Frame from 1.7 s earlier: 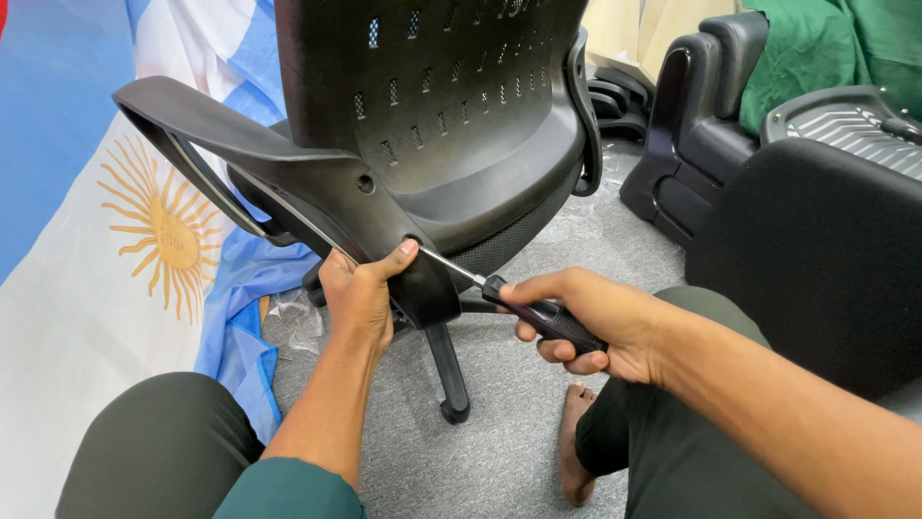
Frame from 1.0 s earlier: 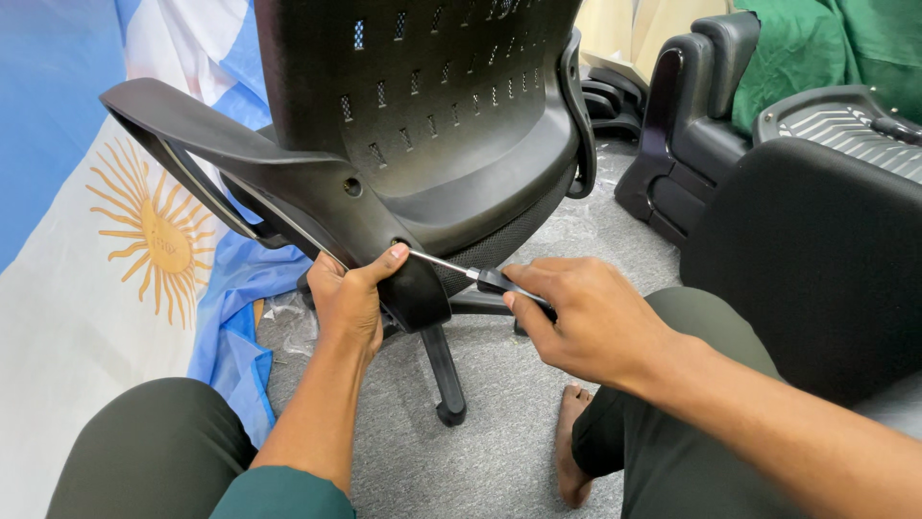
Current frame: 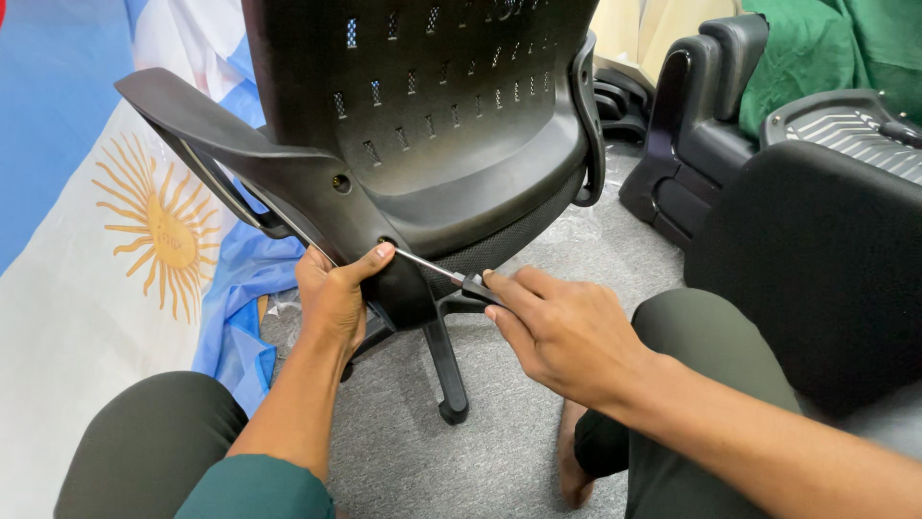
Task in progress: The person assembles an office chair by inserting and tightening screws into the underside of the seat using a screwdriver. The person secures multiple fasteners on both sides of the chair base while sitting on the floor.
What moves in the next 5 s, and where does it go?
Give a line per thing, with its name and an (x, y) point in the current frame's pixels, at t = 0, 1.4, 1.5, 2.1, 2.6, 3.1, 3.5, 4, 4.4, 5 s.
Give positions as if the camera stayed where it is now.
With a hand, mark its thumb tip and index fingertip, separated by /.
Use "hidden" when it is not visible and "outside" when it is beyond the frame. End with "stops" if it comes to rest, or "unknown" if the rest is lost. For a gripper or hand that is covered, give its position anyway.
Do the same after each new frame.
black office chair: (415, 167) (410, 174) (412, 173) (423, 179) (424, 171) (461, 162) (463, 164) (481, 162) (481, 172) (473, 175)
black-handled screwdriver: (484, 290) (483, 289) (495, 280) (511, 263) (523, 254) (537, 201) (549, 206) (550, 205) (680, 172) (729, 168)
left hand: (387, 249)/(368, 232) (328, 241)/(296, 230) (319, 240)/(297, 231) (344, 251)/(317, 250) (513, 271)/(496, 264) (495, 329)/(504, 327) (263, 252)/(289, 250) (354, 273)/(376, 301) (505, 301)/(517, 322) (633, 288)/(641, 267)
right hand: (494, 315)/(491, 280) (501, 299)/(487, 296) (508, 293)/(496, 286) (531, 281)/(520, 266) (544, 285)/(537, 257) (548, 239)/(543, 220) (559, 238)/(559, 219) (565, 244)/(574, 218) (684, 214)/(704, 188) (731, 206)/(752, 191)

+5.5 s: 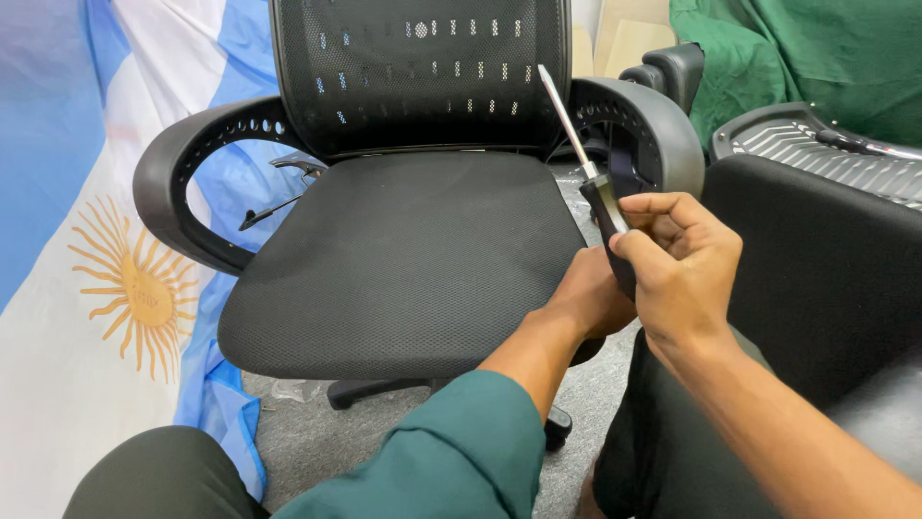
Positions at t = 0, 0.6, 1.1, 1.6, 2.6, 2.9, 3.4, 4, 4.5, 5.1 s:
black-handled screwdriver: (598, 193) (507, 217) (443, 234) (449, 246) (454, 245) (451, 233) stops
left hand: (647, 285)/(645, 280) (482, 245)/(499, 219) (383, 243)/(386, 223) (426, 255)/(426, 238) (444, 282)/(440, 254) (424, 299)/(409, 251) (402, 299)/(379, 261) (413, 301)/(386, 269) (410, 299)/(382, 266) unknown
right hand: (622, 234)/(625, 207) (524, 218)/(520, 216) (435, 261)/(453, 238) (449, 270)/(469, 244) (458, 291)/(472, 238) (467, 292)/(481, 241) (486, 289)/(511, 251) (488, 293)/(498, 255) stops

